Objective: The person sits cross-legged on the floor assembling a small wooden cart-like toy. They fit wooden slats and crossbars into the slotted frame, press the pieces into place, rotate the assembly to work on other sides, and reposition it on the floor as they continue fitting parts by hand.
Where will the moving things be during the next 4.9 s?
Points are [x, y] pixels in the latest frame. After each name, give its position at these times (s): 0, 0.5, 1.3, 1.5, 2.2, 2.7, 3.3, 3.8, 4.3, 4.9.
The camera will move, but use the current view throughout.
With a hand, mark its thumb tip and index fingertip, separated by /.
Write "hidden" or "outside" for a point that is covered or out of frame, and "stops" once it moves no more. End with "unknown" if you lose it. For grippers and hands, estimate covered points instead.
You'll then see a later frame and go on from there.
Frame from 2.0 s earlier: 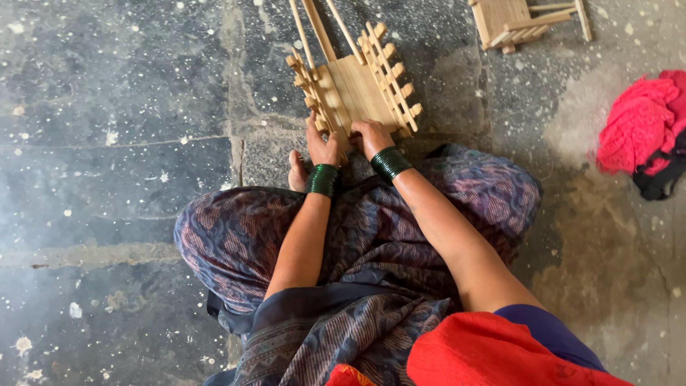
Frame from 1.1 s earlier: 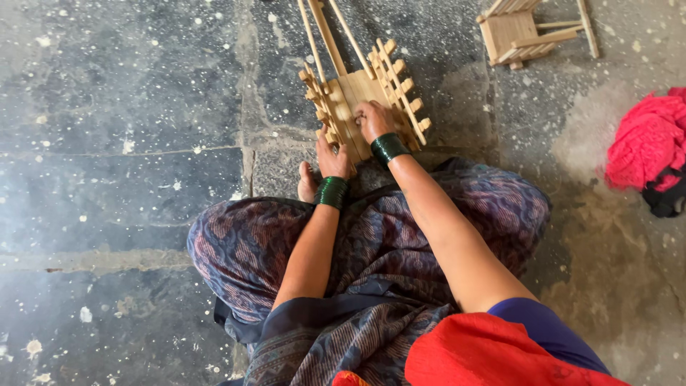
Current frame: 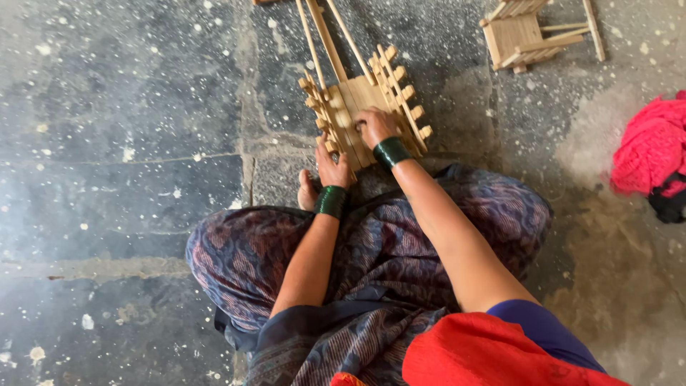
right hand: [356, 119]/[351, 115] [379, 137]/[375, 132] [356, 84]/[344, 82] [358, 90]/[347, 86] [382, 137]/[380, 137] [384, 146]/[381, 138] [372, 149]/[360, 139] [377, 183]/[364, 173] [382, 179]/[363, 162] [373, 150]/[369, 147]

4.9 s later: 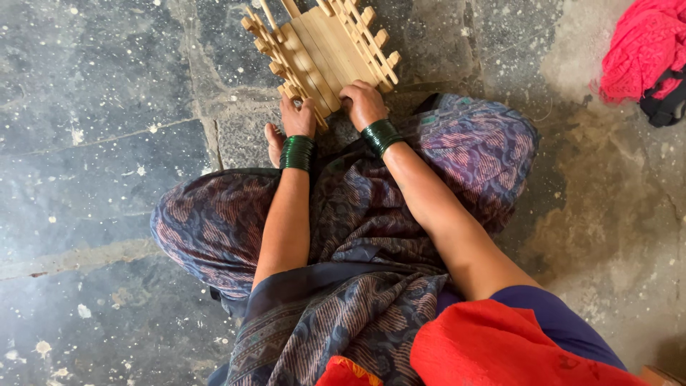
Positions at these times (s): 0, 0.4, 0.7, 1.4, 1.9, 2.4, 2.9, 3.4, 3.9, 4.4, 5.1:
left hand: [309, 93]/[293, 80] [312, 94]/[291, 80] [312, 94]/[290, 79] [316, 91]/[293, 79] [317, 100]/[293, 88] [318, 108]/[296, 95] [315, 96]/[290, 82] [318, 90]/[288, 79] [321, 97]/[297, 85] [319, 103]/[294, 92] [318, 93]/[293, 82]
right hand: [344, 94]/[339, 92] [324, 58]/[316, 57] [339, 86]/[332, 85] [352, 89]/[349, 89] [321, 37]/[312, 39] [305, 10]/[297, 17] [337, 77]/[333, 79] [353, 70]/[348, 67] [332, 41]/[329, 40] [306, 14]/[306, 10] [351, 67]/[350, 72]

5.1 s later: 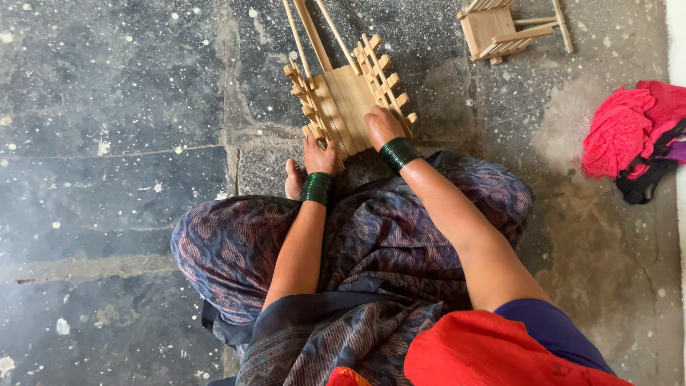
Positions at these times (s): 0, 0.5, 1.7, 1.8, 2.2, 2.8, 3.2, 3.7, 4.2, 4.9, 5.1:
large wooden toy cart with slatted sides: [349, 102] [349, 102] [346, 103] [344, 102] [343, 104] [324, 107] stops
left hand: [334, 137]/[311, 124] [338, 139]/[315, 126] [332, 142]/[315, 122] [326, 143]/[313, 128] [329, 138]/[315, 102] [362, 162]/[350, 126] [351, 154]/[350, 128] [352, 158]/[349, 132] stops
right hand: [367, 118]/[365, 122] [363, 111]/[364, 100] [393, 111]/[395, 110] [410, 102]/[412, 99] [391, 117]/[392, 110] [364, 136]/[368, 126] [373, 130]/[371, 124] [367, 111]/[363, 105] [368, 113]/[364, 106] [373, 108]/[370, 99] [373, 110]/[372, 102]

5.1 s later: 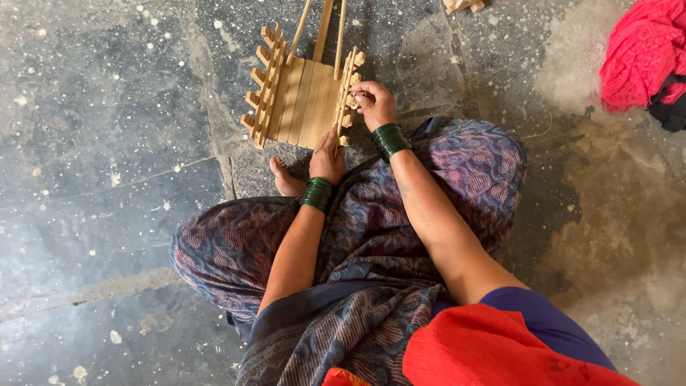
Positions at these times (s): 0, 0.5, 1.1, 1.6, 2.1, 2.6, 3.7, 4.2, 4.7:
large wooden toy cart with slatted sides: [307, 99] [307, 98] [308, 98] [308, 99] [307, 100] [305, 102] [308, 94] [333, 92] [320, 88]
left hand: [342, 147]/[335, 118] [346, 145]/[338, 115] [347, 142]/[339, 115] [344, 145]/[337, 128] [341, 148]/[336, 129] [340, 152]/[335, 132] [336, 132]/[330, 106] [322, 128]/[314, 106] [287, 112]/[289, 105]
right hand: [354, 91]/[350, 83] [354, 96]/[348, 92] [361, 86]/[358, 75] [360, 84]/[359, 77] [347, 72]/[348, 70] [345, 79]/[350, 80] [358, 87]/[355, 88] [379, 89]/[377, 87] [345, 92]/[341, 82]

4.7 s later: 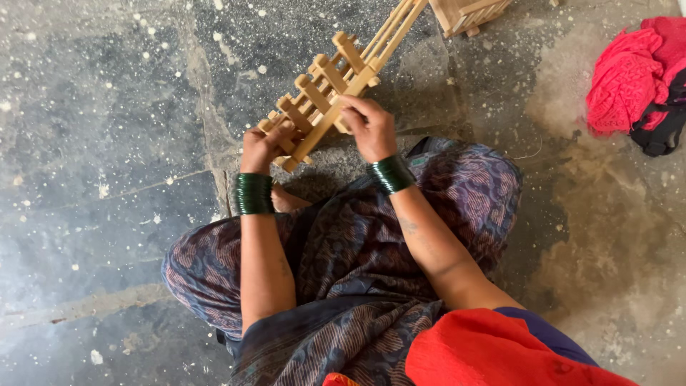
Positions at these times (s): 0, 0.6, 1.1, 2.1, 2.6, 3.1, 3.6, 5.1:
large wooden toy cart with slatted sides: [319, 104] [302, 90] [303, 85] [296, 78] [299, 81] [300, 80] [304, 85] [301, 87]
left hand: [285, 126]/[287, 119] [270, 107]/[232, 83] [272, 94]/[227, 72] [276, 111]/[229, 56] [274, 112]/[215, 65] [280, 117]/[225, 73] [289, 119]/[233, 78] [279, 128]/[229, 85]
right hand: [344, 109]/[341, 100] [318, 85]/[312, 79] [316, 74]/[313, 72] [328, 189]/[333, 189] [345, 208]/[344, 202] [327, 91]/[329, 92] [313, 81]/[317, 80] [346, 46]/[345, 47]

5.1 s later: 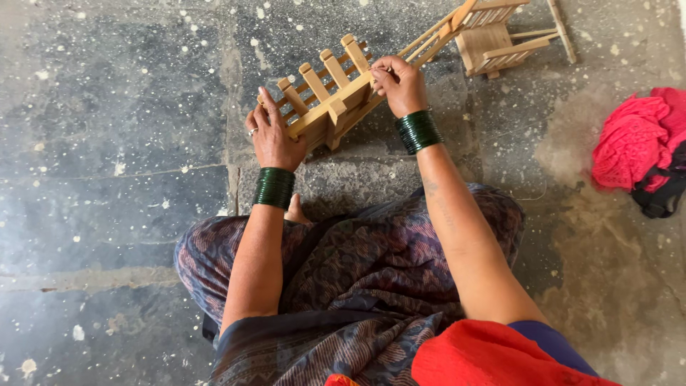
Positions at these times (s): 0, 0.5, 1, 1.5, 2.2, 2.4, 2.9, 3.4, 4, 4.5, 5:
large wooden toy cart with slatted sides: [325, 101] [328, 103] [328, 124] [333, 118] [338, 119] stops
left hand: [297, 135]/[258, 88] [287, 134]/[257, 81] [282, 137]/[250, 79] [289, 133]/[266, 72] [289, 133]/[274, 74] [289, 130]/[277, 74] [289, 129]/[276, 72] [293, 129]/[279, 72] [296, 129]/[273, 72] [313, 124]/[269, 73] [319, 128]/[266, 74]
right hand: [374, 69]/[372, 70] [381, 94]/[378, 93] [375, 133]/[372, 130] [404, 106]/[401, 101] [386, 98]/[385, 103] [379, 78]/[377, 79] [350, 85]/[351, 88] [338, 88]/[335, 94] [319, 112]/[316, 113] [297, 105]/[291, 107] [297, 105]/[289, 107]

